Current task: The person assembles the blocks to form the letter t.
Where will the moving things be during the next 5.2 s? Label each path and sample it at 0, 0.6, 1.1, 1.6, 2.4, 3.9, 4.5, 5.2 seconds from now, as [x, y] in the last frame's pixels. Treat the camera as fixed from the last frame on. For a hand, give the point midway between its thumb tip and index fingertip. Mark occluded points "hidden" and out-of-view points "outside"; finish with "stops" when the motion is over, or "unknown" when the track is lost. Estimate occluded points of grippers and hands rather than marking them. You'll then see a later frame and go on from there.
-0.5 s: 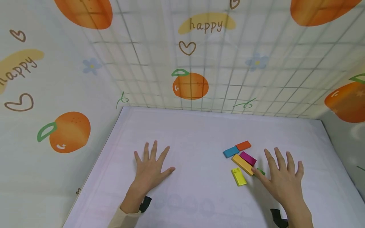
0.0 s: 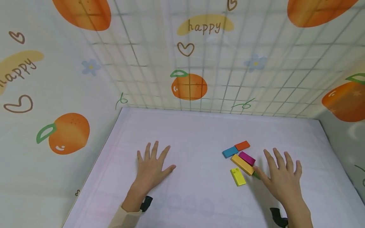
blue block: [230, 152] [230, 152] [230, 152] [230, 152] [230, 152] [230, 150] [223, 149] [201, 147]
magenta block: [247, 158] [247, 158] [247, 158] [247, 158] [247, 158] [247, 157] [247, 155] [230, 151]
left hand: [171, 156] [183, 151] [196, 149] [212, 150] [226, 153] [225, 152] [219, 149] [197, 147]
right hand: [258, 161] [258, 158] [256, 158] [253, 159] [250, 160] [248, 159] [249, 157] [233, 153]

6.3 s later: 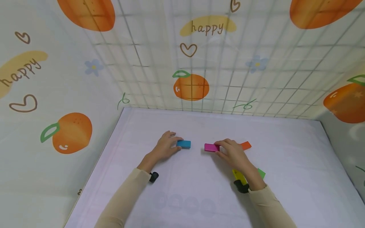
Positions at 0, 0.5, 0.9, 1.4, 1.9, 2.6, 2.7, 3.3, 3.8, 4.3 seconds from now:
magenta block: [212, 148] [207, 145] [203, 145] [200, 145] [198, 146] stops
right hand: [214, 149] [208, 146] [204, 146] [202, 146] [200, 147] [199, 147] [199, 147] [199, 147] [214, 145] [226, 145]

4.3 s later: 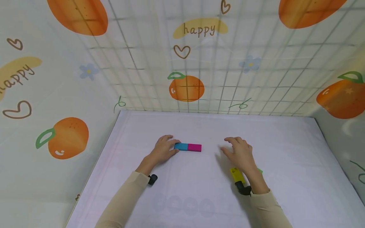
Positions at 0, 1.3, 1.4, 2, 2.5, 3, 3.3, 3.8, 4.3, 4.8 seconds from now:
red-orange block: [240, 145] [240, 145] [240, 145] [240, 145] [238, 144] [229, 140] [224, 138] [213, 135] [204, 134] [195, 133]
right hand: [222, 145] [240, 146] [240, 146] [240, 147] [238, 145] [229, 141] [224, 139] [213, 136] [204, 135] [195, 134]

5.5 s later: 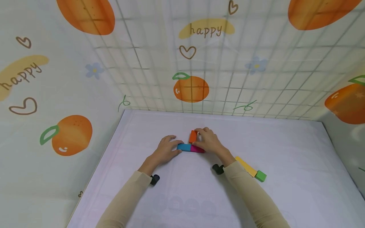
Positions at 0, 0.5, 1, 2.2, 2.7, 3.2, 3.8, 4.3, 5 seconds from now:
right hand: [192, 137] [191, 137] [191, 138] [191, 138] [196, 138] [208, 144] [224, 156] [239, 163] [244, 166]

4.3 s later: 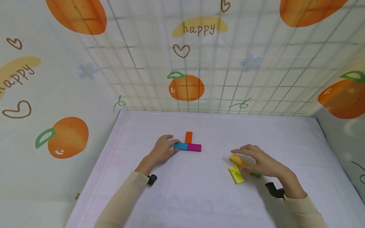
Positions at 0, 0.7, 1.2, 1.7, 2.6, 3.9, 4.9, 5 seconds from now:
long golden-yellow block: [240, 162] [240, 162] [242, 164] [241, 164] [236, 160] [208, 161] [190, 160] [189, 160]
right hand: [235, 160] [240, 163] [240, 163] [239, 164] [234, 160] [207, 161] [189, 160] [188, 160]

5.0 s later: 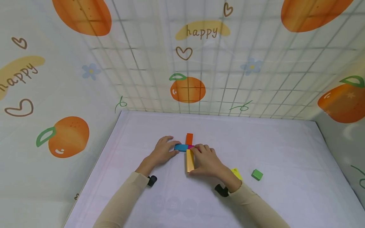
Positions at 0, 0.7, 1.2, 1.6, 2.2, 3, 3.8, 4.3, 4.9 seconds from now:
right hand: [188, 161] [185, 163] [185, 163] [185, 163] [185, 162] [201, 161] [224, 167] [238, 168] [254, 169]

